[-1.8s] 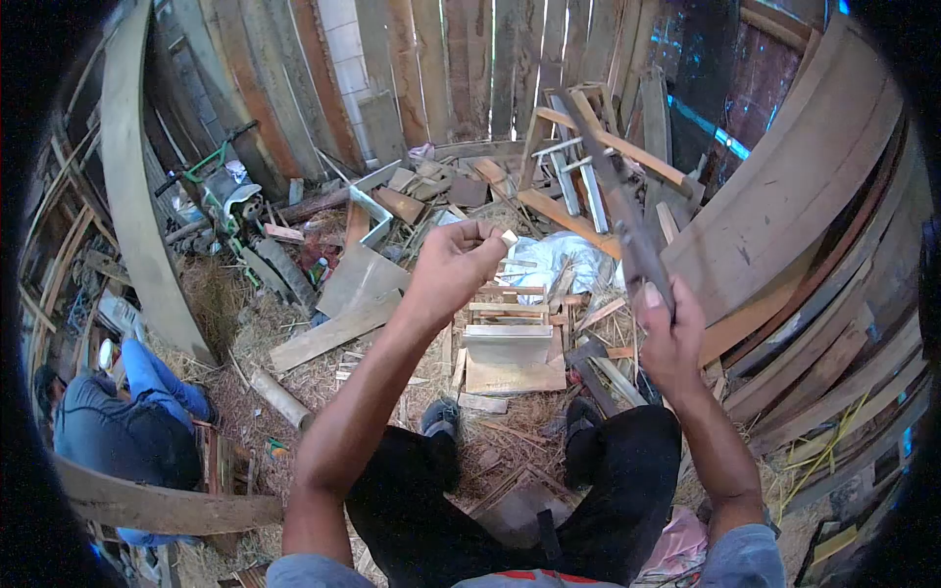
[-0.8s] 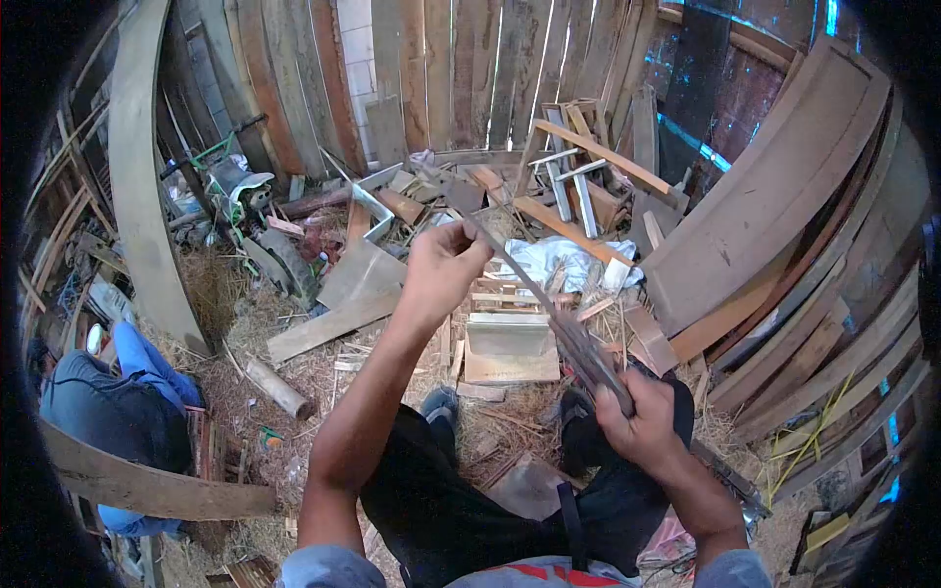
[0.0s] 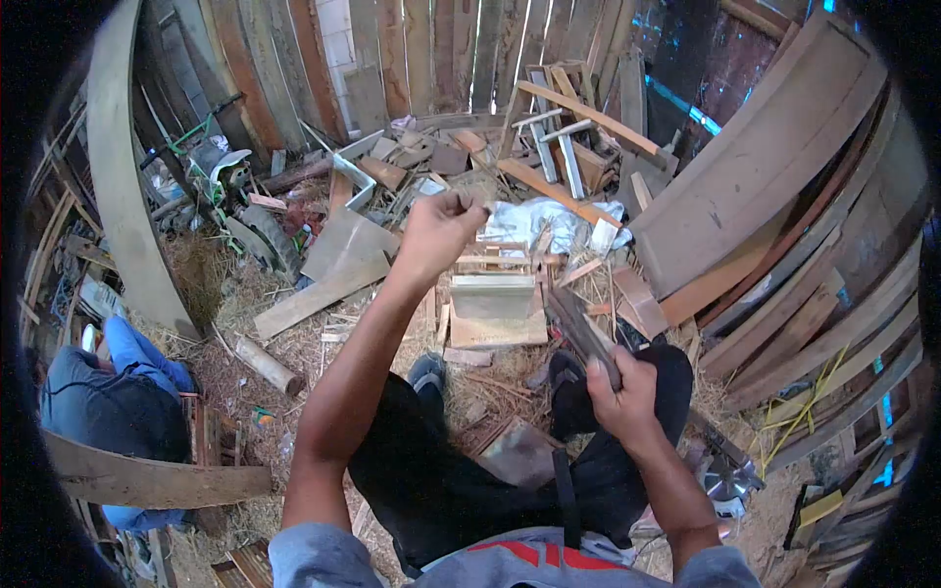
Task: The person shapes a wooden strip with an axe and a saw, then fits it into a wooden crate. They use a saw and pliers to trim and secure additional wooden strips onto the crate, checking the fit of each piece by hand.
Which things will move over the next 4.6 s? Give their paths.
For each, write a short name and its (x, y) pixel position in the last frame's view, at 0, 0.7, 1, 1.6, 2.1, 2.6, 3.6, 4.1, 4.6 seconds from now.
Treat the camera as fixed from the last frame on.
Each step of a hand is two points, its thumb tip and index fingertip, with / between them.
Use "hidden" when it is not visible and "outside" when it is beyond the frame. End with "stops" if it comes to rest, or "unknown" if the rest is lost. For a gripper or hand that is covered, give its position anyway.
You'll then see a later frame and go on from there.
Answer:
hand saw: (550, 291) (515, 209) (496, 265) (500, 229) (539, 270) (543, 277) (516, 282) stops
thin pale wooden strip: (465, 201) (461, 207) (468, 198) (403, 246) (461, 271) (478, 277) (473, 266) stops
small wooden crate: (494, 287) (494, 287) (494, 287) (453, 270) (487, 290) (478, 290) (470, 284) stops
left hand: (485, 210)/(486, 219) (482, 219)/(484, 217) (484, 204)/(485, 205) (448, 231)/(445, 219) (491, 282)/(500, 271) (505, 278)/(509, 262) (501, 263)/(501, 257) stops
right hand: (587, 363)/(598, 367) (519, 263)/(529, 260) (495, 295)/(501, 284) (479, 259)/(492, 263) (519, 293)/(531, 295) (513, 294)/(522, 299) (522, 301)/(522, 321) stops

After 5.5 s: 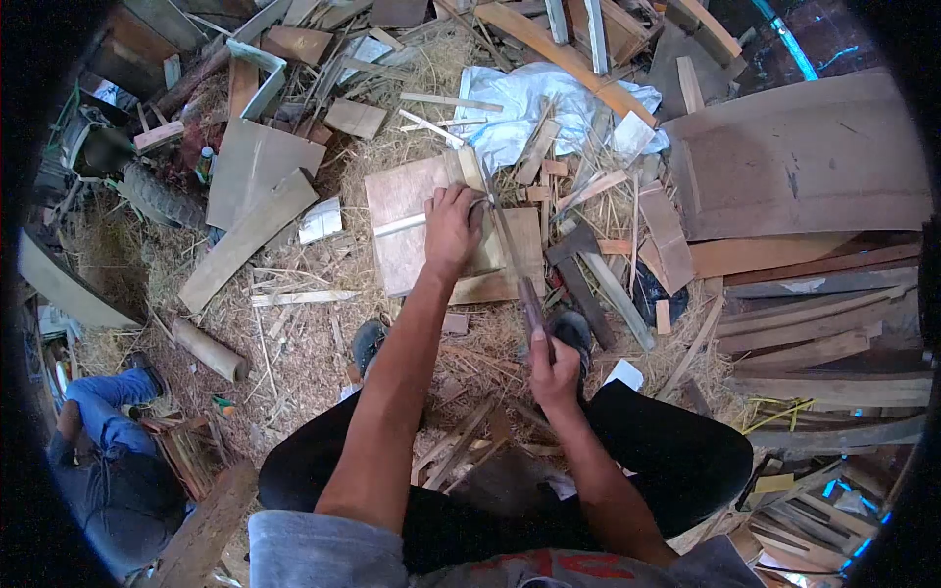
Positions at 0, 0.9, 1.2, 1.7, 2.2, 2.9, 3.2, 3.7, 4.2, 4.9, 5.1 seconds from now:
hand saw: (520, 275) (539, 209) (536, 208) (581, 255) (553, 317) (550, 315) (551, 310) (553, 310) (552, 314) (551, 313) (552, 272)
thin pale wooden strip: (429, 218) (435, 226) (444, 235) (476, 255) (475, 255) (474, 247) stops
small wooden crate: (432, 222) (432, 227) (440, 234) (475, 259) (475, 260) (473, 256) stops
left hand: (479, 209)/(481, 197) (484, 217)/(482, 205) (493, 226)/(491, 213) (521, 266)/(530, 244) (528, 260)/(531, 245) (523, 266)/(533, 243) (528, 263)/(541, 244) (533, 257)/(534, 242) (525, 260)/(537, 243) (535, 256)/(536, 245) (532, 255)/(536, 243)
right hand: (537, 333)/(534, 357) (515, 246)/(521, 263) (496, 260)/(518, 267) (547, 306)/(558, 323) (548, 377)/(545, 405) (545, 382)/(537, 401) (546, 378)/(537, 398) (552, 382)/(542, 401) (552, 382)/(543, 404) (556, 368)/(543, 393) (558, 343)/(542, 366)

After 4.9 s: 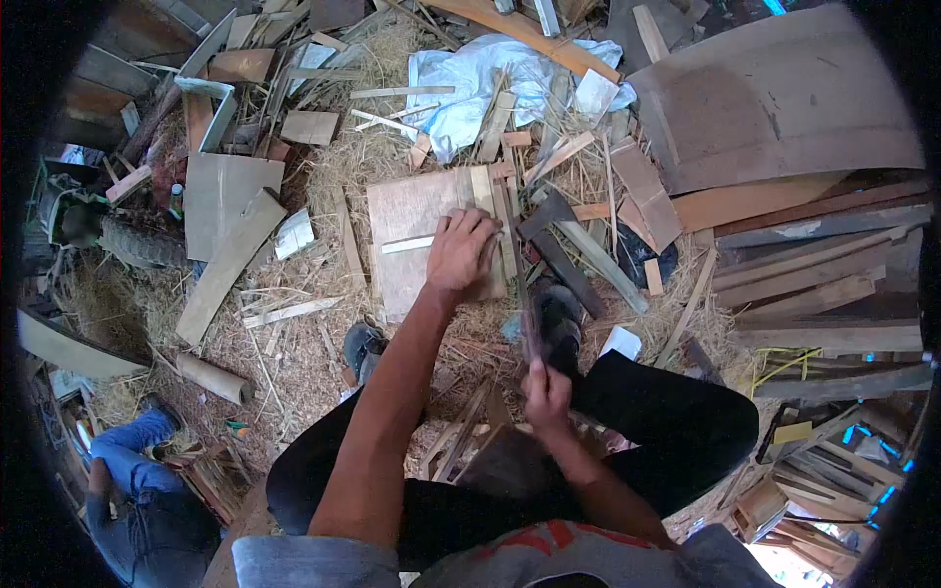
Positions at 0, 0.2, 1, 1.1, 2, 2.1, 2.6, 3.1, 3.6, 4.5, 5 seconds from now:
hand saw: (523, 294) (517, 253) (514, 252) (518, 278) (516, 278) (518, 283) (525, 300) (517, 249) (518, 244) stops
left hand: (498, 238)/(497, 226) (495, 238)/(497, 225) (491, 235)/(492, 221) (490, 233)/(492, 220) (488, 234)/(489, 217) (489, 238)/(491, 221) (487, 242)/(489, 226) (484, 239)/(490, 218) (490, 235)/(492, 222) (483, 205)/(467, 167) (478, 208)/(463, 164)
right hand: (535, 350)/(528, 376) (532, 326)/(521, 350) (529, 315)/(523, 342) (531, 337)/(523, 362) (528, 331)/(520, 357) (529, 343)/(521, 366) (532, 371)/(528, 392) (529, 310)/(522, 322) (530, 292)/(524, 321) (522, 281)/(521, 307) (521, 294)/(518, 309)

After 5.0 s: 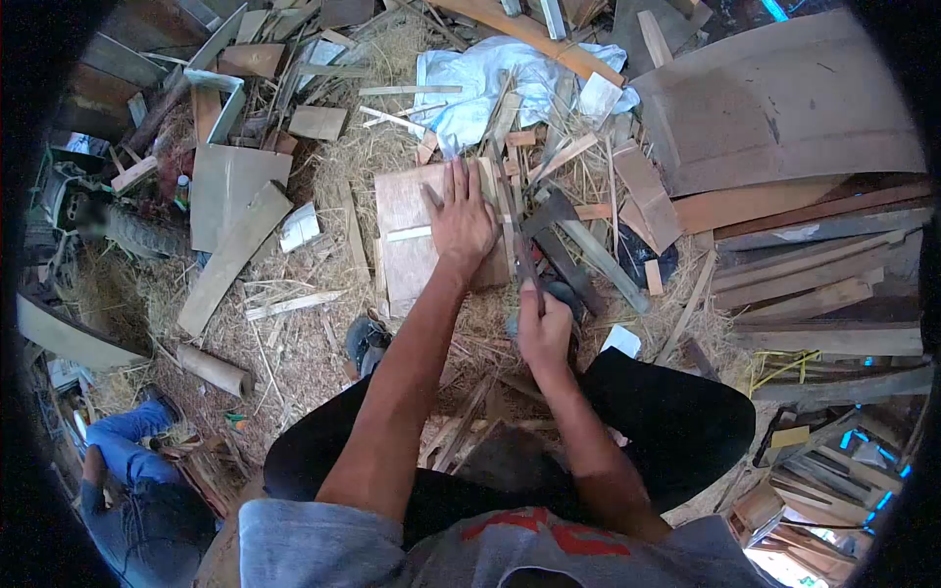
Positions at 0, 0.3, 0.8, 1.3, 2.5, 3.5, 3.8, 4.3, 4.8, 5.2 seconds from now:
hand saw: (516, 235) (528, 269) (537, 287) (539, 287) (515, 217) (506, 133) (544, 88) (513, 183) (537, 178) (501, 188)
thin pale wooden strip: (444, 229) (447, 227) (451, 228) (452, 232) (443, 220) (371, 197) (334, 241) (385, 284) (363, 306) (380, 263)
small wooden crate: (443, 238) (443, 231) (447, 235) (447, 235) (438, 233) (440, 224) (412, 179) (434, 216) (438, 252) (430, 239)
left hand: (484, 204)/(469, 161) (482, 193)/(466, 155) (501, 229)/(501, 213) (504, 235)/(506, 223) (494, 221)/(486, 202) (378, 170)/(386, 190) (300, 213)/(350, 213) (409, 284)/(395, 283) (381, 305)/(383, 289) (393, 255)/(359, 235)
right hand: (524, 287)/(521, 302) (535, 328)/(531, 344) (538, 361)/(537, 373) (545, 350)/(544, 366) (525, 281)/(526, 305) (500, 170)/(508, 192) (549, 167)/(526, 169) (521, 238)/(510, 247) (529, 235)/(529, 245) (503, 239)/(502, 235)

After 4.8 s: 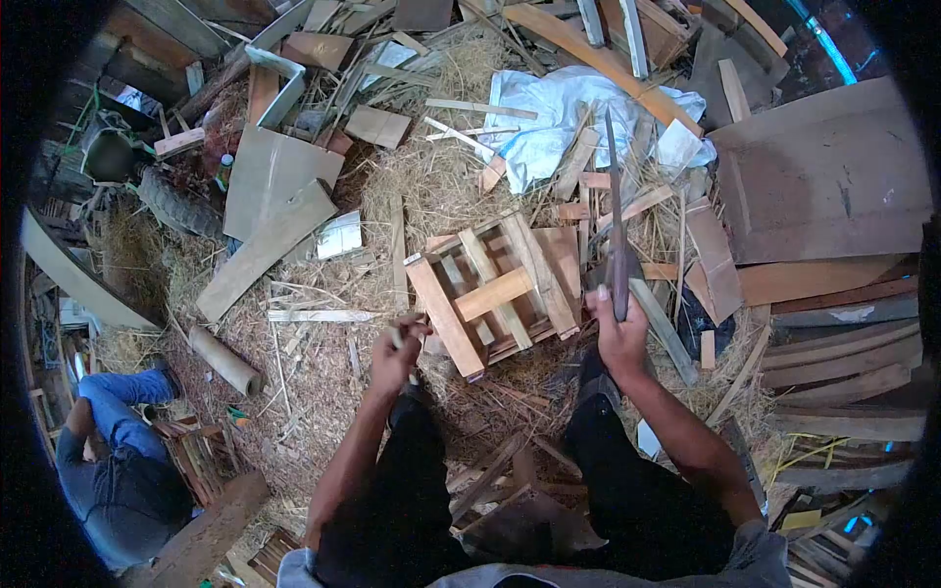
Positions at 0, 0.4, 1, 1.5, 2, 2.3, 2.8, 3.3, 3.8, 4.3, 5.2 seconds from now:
hand saw: (617, 228) (578, 234) (605, 240) (625, 225) (642, 213) (606, 294) (586, 329) (588, 342) (593, 349) (584, 337) (583, 347)
thin pale wooden strip: (397, 338) (426, 296) (486, 260) stops
left hand: (417, 341)/(422, 323) (442, 291)/(407, 260) (531, 254)/(517, 237) (531, 232)/(515, 248) (544, 229)/(521, 247) (533, 210)/(514, 235) (533, 210)/(513, 243) (530, 204)/(514, 238) (549, 263)/(545, 250) stops
right hand: (601, 293)/(596, 303) (571, 293)/(570, 288) (592, 315)/(583, 307) (621, 301)/(609, 313) (661, 285)/(661, 324) (603, 374)/(598, 388) (576, 403)/(578, 426) (581, 403)/(579, 430) (590, 423)/(587, 446) (584, 412)/(580, 431) (583, 420)/(576, 437)

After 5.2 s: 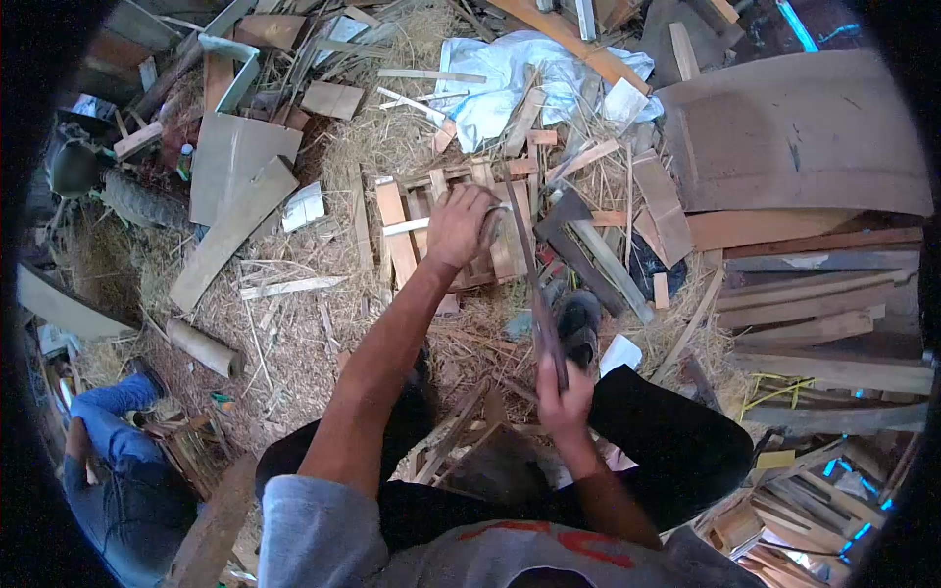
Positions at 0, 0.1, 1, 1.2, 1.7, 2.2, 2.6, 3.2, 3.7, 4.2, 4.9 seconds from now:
hand saw: (532, 282) (532, 274) (529, 257) (530, 262) (541, 274) (541, 251) (626, 231) (610, 202) stops
thin pale wooden strip: (443, 220) (441, 216) (442, 217) (440, 207) (445, 221) (448, 216) (453, 216) (457, 208) (376, 207) (423, 223) (443, 226)
small wooden crate: (443, 229) (441, 229) (443, 227) (442, 221) (446, 230) (448, 229) (448, 227) (449, 224) (448, 227) (571, 102) (585, 105)
left hand: (496, 211)/(490, 199) (496, 208)/(491, 196) (500, 210)/(492, 200) (496, 197)/(484, 185) (502, 206)/(494, 195) (502, 201)/(494, 190) (504, 209)/(497, 196) (503, 213)/(510, 200) (428, 180)/(422, 165) (458, 211)/(457, 195) (476, 219)/(477, 207)
right hand: (540, 350)/(537, 367) (537, 348)/(535, 365) (538, 336)/(536, 356) (540, 331)/(538, 354) (546, 340)/(542, 364) (542, 308)/(540, 334) (610, 271)/(601, 285) (561, 236)/(567, 231) (476, 224)/(478, 212) (605, 95)/(603, 105) (576, 270)/(589, 248)

